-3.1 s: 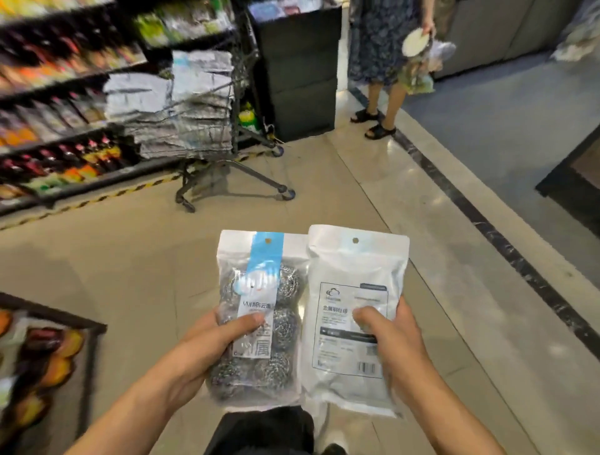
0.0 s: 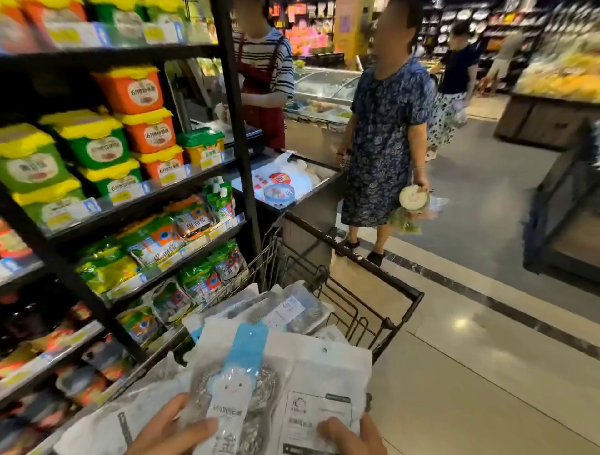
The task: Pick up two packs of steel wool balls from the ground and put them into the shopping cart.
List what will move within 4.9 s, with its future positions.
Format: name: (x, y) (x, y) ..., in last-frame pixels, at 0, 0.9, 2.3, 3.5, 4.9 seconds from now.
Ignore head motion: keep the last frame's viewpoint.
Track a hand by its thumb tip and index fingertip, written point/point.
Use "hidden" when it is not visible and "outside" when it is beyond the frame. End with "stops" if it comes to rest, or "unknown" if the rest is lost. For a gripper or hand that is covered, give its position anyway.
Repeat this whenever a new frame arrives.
clear steel wool pack with blue stripe: (239, 394) (241, 300) stops
white steel wool pack: (323, 399) (311, 341) (319, 351) stops
left hand: (221, 410)/(214, 392) (248, 283)/(244, 280) (273, 310)/(279, 306) outside outside
right hand: (309, 406)/(330, 387) (319, 333)/(328, 334) (330, 362)/(343, 353) unknown

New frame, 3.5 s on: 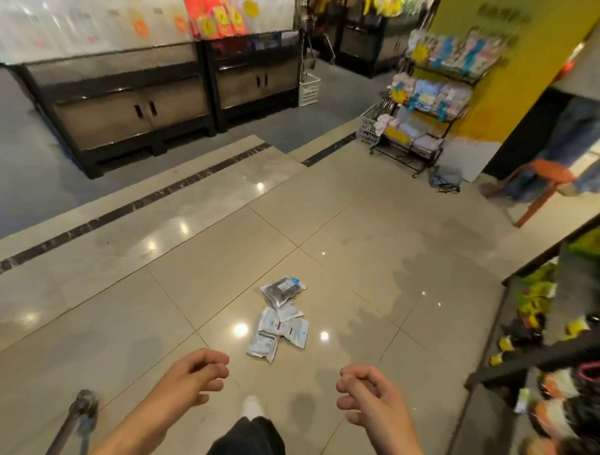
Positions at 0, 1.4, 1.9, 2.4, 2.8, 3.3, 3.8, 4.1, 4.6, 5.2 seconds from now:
clear steel wool pack with blue stripe: (283, 290) (283, 290) (283, 290) (283, 291) (297, 278) (295, 229) (289, 195) (295, 201) (303, 283) outside
white steel wool pack: (289, 311) (289, 311) (289, 311) (291, 307) (282, 299) (274, 260) (273, 241) (300, 258) (336, 374) outside
left hand: (220, 369)/(227, 367) (278, 239)/(278, 239) (282, 286)/(278, 286) (288, 301)/(273, 302) (287, 296)/(283, 300) (285, 256)/(275, 255) (298, 230)/(280, 230) (321, 219)/(300, 253) (360, 345)/(340, 358) outside
right hand: (341, 387)/(339, 385) (303, 203)/(300, 203) (289, 266)/(284, 263) (286, 290)/(277, 281) (295, 277)/(296, 275) (294, 226)/(295, 226) (296, 192)/(285, 189) (302, 197)/(290, 195) (314, 274)/(294, 274) outside

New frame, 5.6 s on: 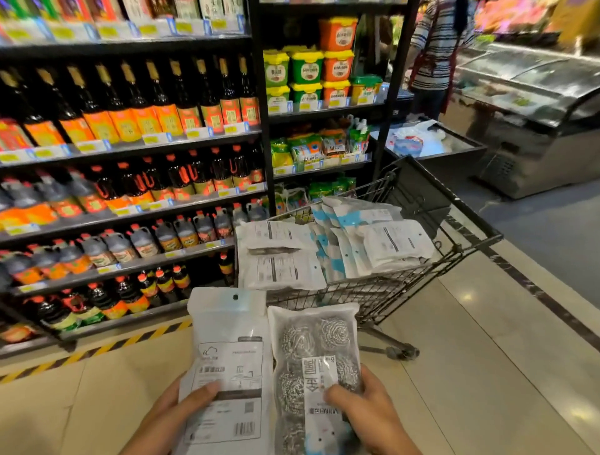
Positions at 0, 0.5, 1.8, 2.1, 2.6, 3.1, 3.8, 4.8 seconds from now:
clear steel wool pack with blue stripe: (316, 380) (290, 277) (295, 251) (297, 251) (300, 256) stops
white steel wool pack: (228, 375) (234, 251) (288, 226) (286, 225) (292, 223) stops
left hand: (229, 385)/(222, 360) (234, 247)/(231, 247) (292, 215)/(292, 212) (287, 212)/(290, 208) (273, 226)/(283, 221) (308, 299)/(316, 299) outside outside
right hand: (326, 404)/(330, 378) (289, 288)/(301, 275) (294, 247)/(307, 262) (297, 249)/(315, 262) (299, 247)/(302, 245) (332, 401)/(333, 391) outside outside

